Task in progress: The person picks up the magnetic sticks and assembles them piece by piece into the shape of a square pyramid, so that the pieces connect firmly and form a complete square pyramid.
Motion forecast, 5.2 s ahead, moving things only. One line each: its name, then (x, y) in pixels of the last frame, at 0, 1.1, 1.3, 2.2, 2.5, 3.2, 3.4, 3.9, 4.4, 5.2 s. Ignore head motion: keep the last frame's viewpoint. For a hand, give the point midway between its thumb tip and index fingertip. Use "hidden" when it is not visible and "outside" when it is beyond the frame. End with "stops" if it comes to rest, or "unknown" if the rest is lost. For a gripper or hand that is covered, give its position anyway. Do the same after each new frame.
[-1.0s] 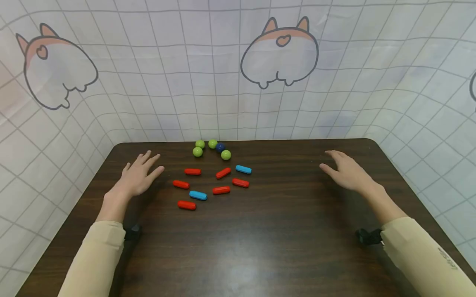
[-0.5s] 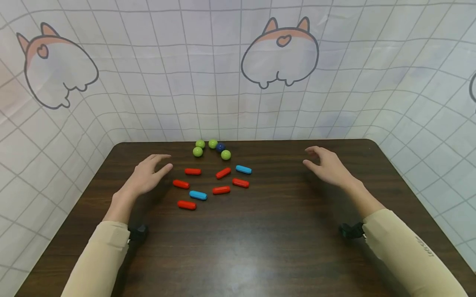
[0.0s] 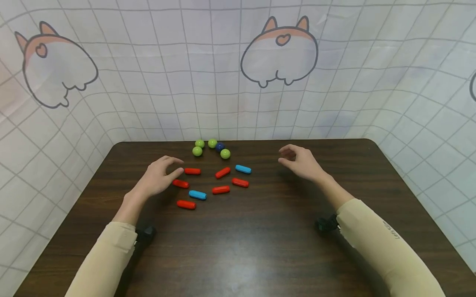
green magnetic ball: (225, 154) (225, 154) (225, 154) (226, 154) (232, 154) (245, 159) (247, 162) (257, 172) (260, 182) (262, 192)
red magnetic stick: (221, 190) (221, 190) (221, 190) (221, 190) (221, 191) (223, 190) (223, 190) (223, 190) (230, 192) (243, 195)
left hand: (185, 166) (209, 182) (212, 185) (222, 191) (222, 191) (224, 189) (223, 190) (223, 190) (230, 192) (243, 195)
right hand: (277, 156) (234, 153) (231, 153) (225, 153) (231, 153) (243, 157) (246, 160) (254, 170) (256, 181) (259, 191)

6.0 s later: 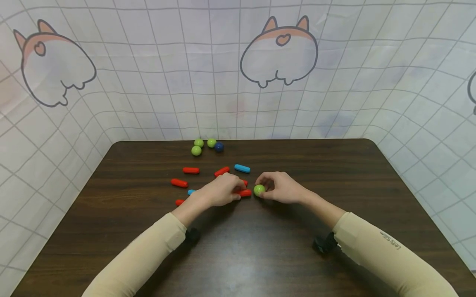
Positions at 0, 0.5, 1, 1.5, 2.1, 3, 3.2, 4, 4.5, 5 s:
green magnetic ball: (260, 191) (259, 193) (261, 193) (263, 193) (269, 191) (272, 186) stops
red magnetic stick: (243, 194) (245, 193) (247, 193) (249, 194) (254, 191) (258, 186) stops
left hand: (243, 192) (244, 191) (246, 193) (245, 191) (228, 172) (201, 148) (199, 148) stops
right hand: (256, 188) (256, 191) (255, 192) (257, 192) (263, 189) (267, 183) stops

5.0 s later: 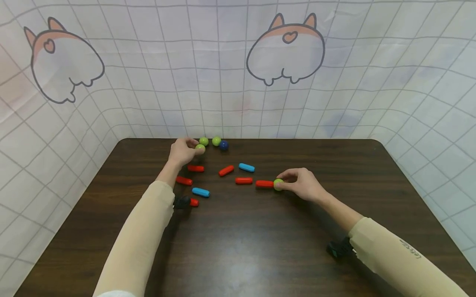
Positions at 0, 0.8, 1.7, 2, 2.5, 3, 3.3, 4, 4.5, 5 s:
green magnetic ball: (279, 185) (278, 185) (272, 183) (270, 183) (268, 184) (269, 187) (269, 189) (274, 201) (279, 207) (278, 205)
red magnetic stick: (265, 184) (265, 184) (258, 182) (256, 183) (254, 185) (255, 187) (255, 188) (258, 193) (268, 194) (272, 191)
green magnetic ball: (200, 149) (217, 159) (233, 178) (236, 182) (239, 185) (240, 187) (240, 186) (246, 186) (260, 184) (267, 179)
left hand: (202, 147) (220, 157) (236, 177) (239, 180) (242, 183) (242, 183) (243, 184) (248, 183) (244, 177) (245, 177)
right hand: (274, 182) (274, 181) (268, 180) (267, 180) (264, 181) (265, 184) (263, 185) (255, 188) (262, 186) (265, 180)

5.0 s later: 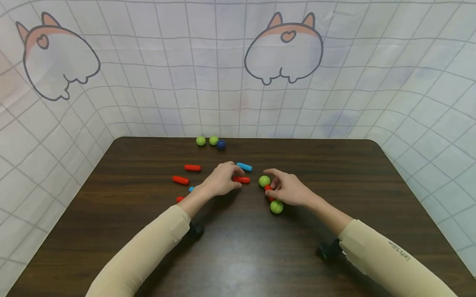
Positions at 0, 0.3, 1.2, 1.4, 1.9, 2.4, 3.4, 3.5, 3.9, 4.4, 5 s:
red magnetic stick: (242, 180) (242, 179) (246, 178) (248, 178) (254, 179) stops
left hand: (243, 179) (242, 178) (246, 176) (249, 176) (254, 178) (253, 178) (230, 155) (226, 154) (210, 148) (202, 143) (204, 143)

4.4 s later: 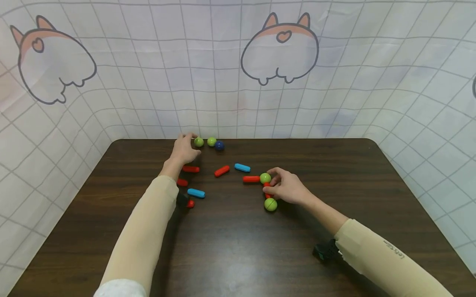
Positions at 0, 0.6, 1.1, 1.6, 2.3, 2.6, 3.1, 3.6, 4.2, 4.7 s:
green magnetic ball: (199, 142) (200, 143) (201, 150) (205, 151) (214, 155) (218, 160) (226, 170) (230, 179) (237, 180) (238, 180)
left hand: (200, 144) (202, 144) (203, 148) (207, 149) (218, 154) (221, 158) (229, 168) (233, 177) (239, 178) (240, 178)

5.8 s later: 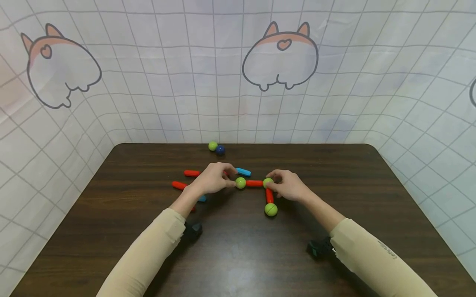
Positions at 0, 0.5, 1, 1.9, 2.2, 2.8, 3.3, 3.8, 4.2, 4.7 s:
green magnetic ball: (271, 210) (271, 213) (273, 217) (273, 216) (273, 217) (271, 217) (270, 217) (270, 217) (261, 218) (250, 220)
red magnetic stick: (269, 196) (272, 199) (275, 202) (275, 202) (275, 203) (275, 203) (274, 203) (274, 203) (269, 206) (263, 211)
green magnetic ball: (269, 183) (273, 186) (277, 190) (277, 189) (277, 190) (276, 190) (276, 191) (277, 190) (276, 194) (274, 202)
red magnetic stick: (254, 183) (259, 185) (263, 187) (263, 187) (263, 187) (263, 187) (263, 187) (263, 187) (264, 188) (264, 192)
green magnetic ball: (241, 183) (246, 182) (249, 184) (249, 184) (249, 184) (250, 183) (249, 183) (249, 183) (252, 181) (255, 182)
red magnetic stick: (225, 174) (225, 174) (225, 174) (225, 175) (224, 175) (225, 177) (227, 181) (230, 186) (232, 187) (241, 188)
left hand: (236, 178) (229, 173) (225, 172) (224, 173) (224, 174) (225, 177) (227, 179) (229, 185) (231, 186) (239, 186)
right hand: (264, 180) (269, 183) (273, 186) (273, 187) (273, 187) (273, 187) (273, 188) (273, 188) (274, 192) (273, 199)

